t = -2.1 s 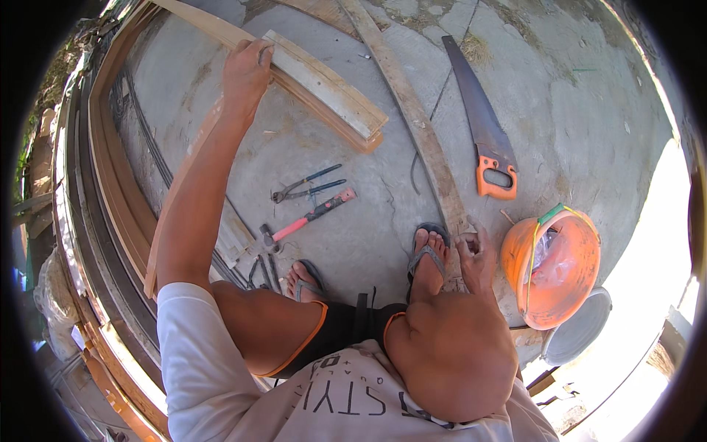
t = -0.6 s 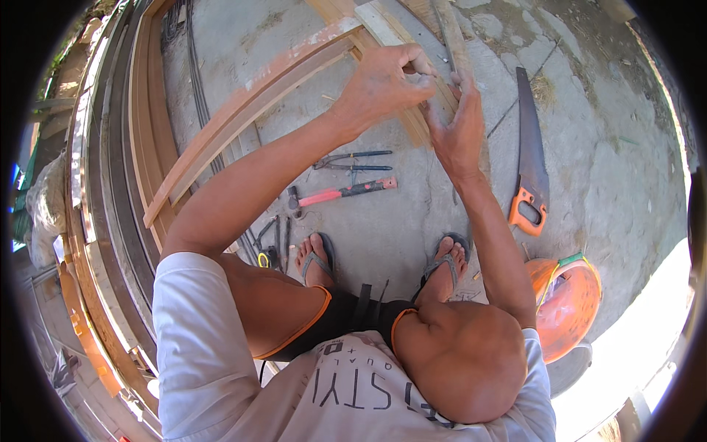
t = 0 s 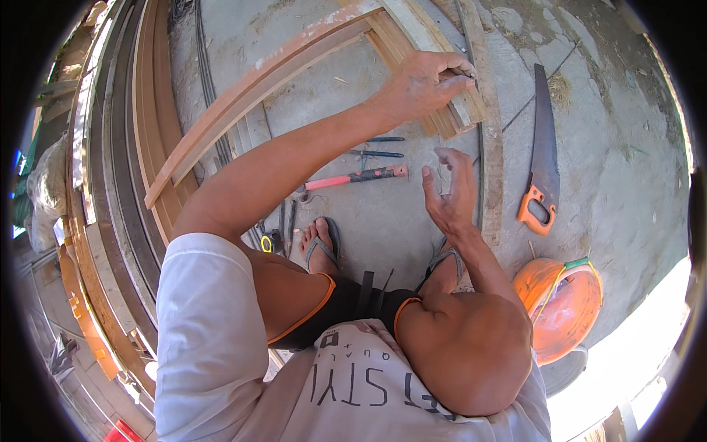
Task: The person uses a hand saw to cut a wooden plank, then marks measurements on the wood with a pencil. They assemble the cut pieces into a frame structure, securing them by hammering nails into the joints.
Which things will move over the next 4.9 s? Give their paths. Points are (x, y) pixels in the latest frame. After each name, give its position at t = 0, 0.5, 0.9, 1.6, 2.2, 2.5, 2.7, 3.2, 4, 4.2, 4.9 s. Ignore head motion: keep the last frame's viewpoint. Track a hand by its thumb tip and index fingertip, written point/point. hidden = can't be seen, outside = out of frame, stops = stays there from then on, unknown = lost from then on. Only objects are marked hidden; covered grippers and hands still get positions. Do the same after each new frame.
hammer with pink handle: (345, 179) (339, 184) (440, 212) (538, 178) (524, 166) (543, 160) (530, 167) (525, 167) (513, 166) (626, 172) (512, 163)
small metal nail: (470, 77) (468, 96) (470, 111) (465, 113) (471, 115) stops
left hand: (470, 85)/(467, 76) (462, 99)/(461, 91) (460, 114)/(462, 104) (459, 116)/(466, 110) (459, 118)/(468, 113) (451, 82)/(468, 73) (465, 58)/(472, 47) (463, 70)/(441, 64) (466, 71)/(443, 65) (460, 70)/(436, 65) (468, 72)/(443, 66)
right hand: (425, 176)/(439, 147) (357, 189)/(355, 180) (450, 247)/(455, 235) (533, 227)/(540, 223) (527, 215)/(532, 217) (537, 213)/(537, 219) (527, 217)/(526, 222) (523, 218)/(532, 217) (523, 210)/(526, 214) (578, 225)/(564, 217) (516, 206)/(523, 209)

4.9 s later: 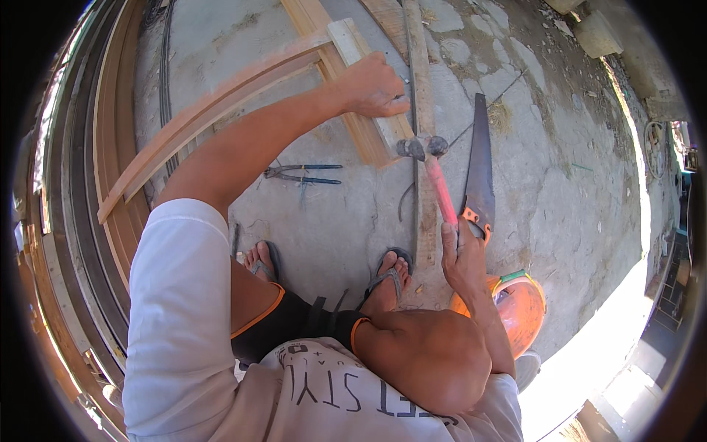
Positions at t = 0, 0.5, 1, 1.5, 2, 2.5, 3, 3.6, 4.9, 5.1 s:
hammer with pink handle: (440, 188) (451, 189) (389, 247) (380, 244) (392, 251) (391, 250) (391, 250) (377, 241) (400, 43) (381, 23)
small metal nail: hidden hidden hidden hidden hidden (407, 322) (413, 295) (289, 63) (327, 23) (328, 23)
left hand: (403, 104)/(381, 98) (395, 101)/(375, 96) (333, 101)/(326, 96) (299, 176)/(292, 176) (303, 169)/(291, 166) (343, 188)/(334, 182) (398, 295)/(411, 288) (304, 63)/(297, 59) (331, 24)/(330, 24) (334, 24)/(331, 22)
right hand: (443, 227)/(452, 229) (449, 232)/(450, 236) (392, 273)/(402, 261) (387, 266)/(396, 262) (395, 285)/(409, 274) (405, 326)/(410, 323) (405, 298)/(414, 291) (379, 255)/(388, 246) (418, 96)/(422, 101) (396, 70)/(408, 77)

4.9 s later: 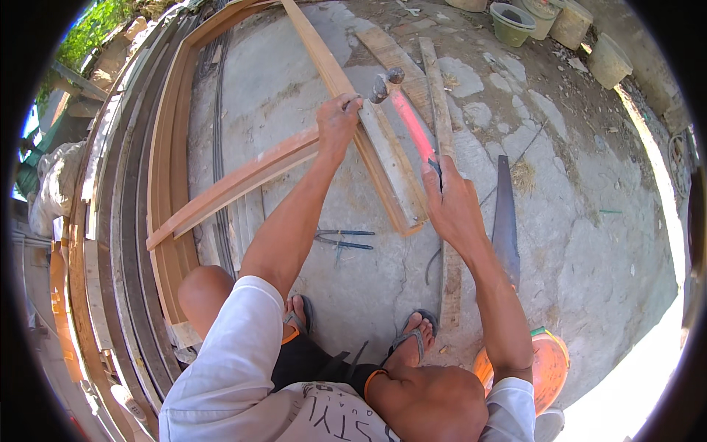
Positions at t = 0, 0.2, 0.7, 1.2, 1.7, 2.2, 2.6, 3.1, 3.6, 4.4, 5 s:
hammer with pink handle: (411, 122) (395, 104) (389, 111) (397, 110) (401, 101) (425, 93) (550, 227) (540, 270) stops
orange plastic bucket: (536, 370) (536, 370) (536, 370) (536, 370) (536, 370) (536, 370) (536, 370) (536, 370) (536, 370) (553, 370) (574, 363)
left hand: (359, 102)/(359, 102) (362, 102)/(360, 99) (365, 101)/(358, 98) (398, 146)/(385, 147) (401, 148)/(380, 151) (399, 149)/(379, 149) (391, 144)/(362, 142) (363, 107)/(352, 106) (337, 101)/(323, 97) (357, 106)/(342, 104) (369, 118)/(355, 108)
right hand: (428, 170)/(436, 172) (410, 147)/(423, 151) (406, 145)/(420, 149) (408, 141)/(423, 143) (417, 140)/(428, 143) (434, 137)/(445, 144) (551, 250)/(555, 261) (489, 316)/(496, 300) (546, 301)/(561, 290) (565, 395)/(572, 400) (492, 261)/(502, 250)

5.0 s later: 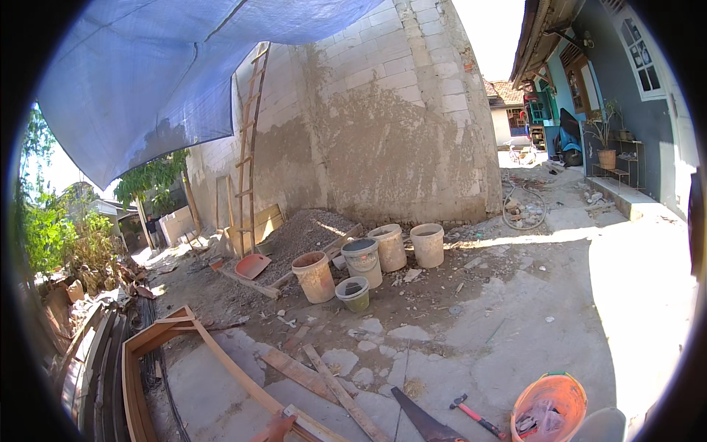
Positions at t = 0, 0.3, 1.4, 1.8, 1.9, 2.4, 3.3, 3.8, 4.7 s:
hand saw with orange handle: (425, 421) (435, 412) (324, 418) (338, 403) (345, 393) (345, 420) (323, 429) (336, 426) (332, 430)
right hand: (439, 441)/(441, 430) (445, 428)/(445, 420) outside (384, 428)/(391, 432) (393, 419)/(402, 424) outside outside outside outside

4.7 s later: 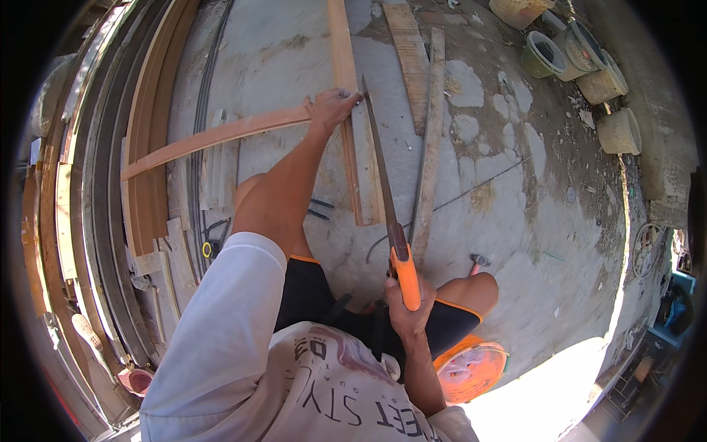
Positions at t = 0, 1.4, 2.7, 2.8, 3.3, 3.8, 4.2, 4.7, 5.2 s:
hand saw with orange handle: (388, 201) (384, 149) (384, 156) (381, 133) (380, 136) (378, 144) (383, 128) (383, 125) (376, 142)
left hand: (363, 96)/(350, 104) (330, 88)/(318, 96) (331, 95)/(320, 108) (328, 97)/(316, 109) (328, 99)/(317, 112) (330, 98)/(318, 111) (331, 94)/(320, 108) (330, 97)/(319, 111) (334, 104)/(309, 91)
right hand: (389, 277)/(395, 278) (390, 227)/(387, 229) (392, 228)/(391, 233) (392, 214)/(391, 224) (391, 215)/(392, 225) (394, 221)/(394, 229) (394, 206)/(398, 219) (392, 194)/(392, 208) (388, 215)/(389, 224)

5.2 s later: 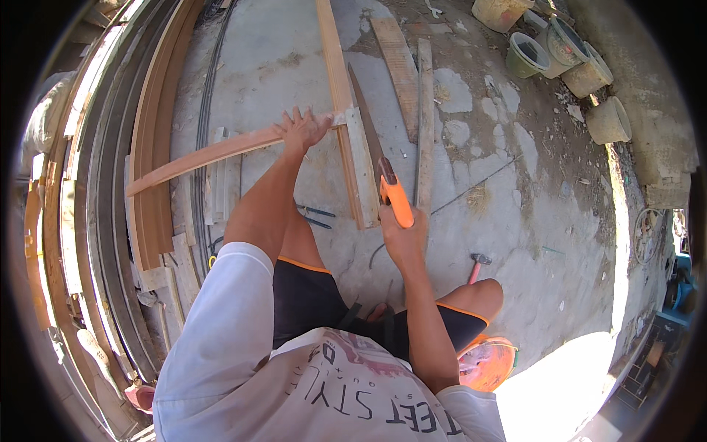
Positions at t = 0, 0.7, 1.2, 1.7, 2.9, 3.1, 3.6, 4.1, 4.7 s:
hand saw with orange handle: (374, 149) (398, 234) (394, 230) (396, 228) (382, 143) (390, 217) (394, 222) (394, 220) (392, 208)
left hand: (333, 118)/(308, 106) (340, 125)/(311, 118) (340, 128)/(311, 116) (339, 128)/(312, 117) (342, 123)/(317, 114) (337, 126)/(312, 116) stops
right hand: (389, 217)/(391, 226) (403, 297)/(401, 293) (401, 294)/(398, 289) (402, 295)/(400, 283) (394, 214)/(398, 228) (398, 290)/(399, 283) (401, 293)/(399, 287) (403, 293)/(402, 290) (403, 288)/(399, 277)

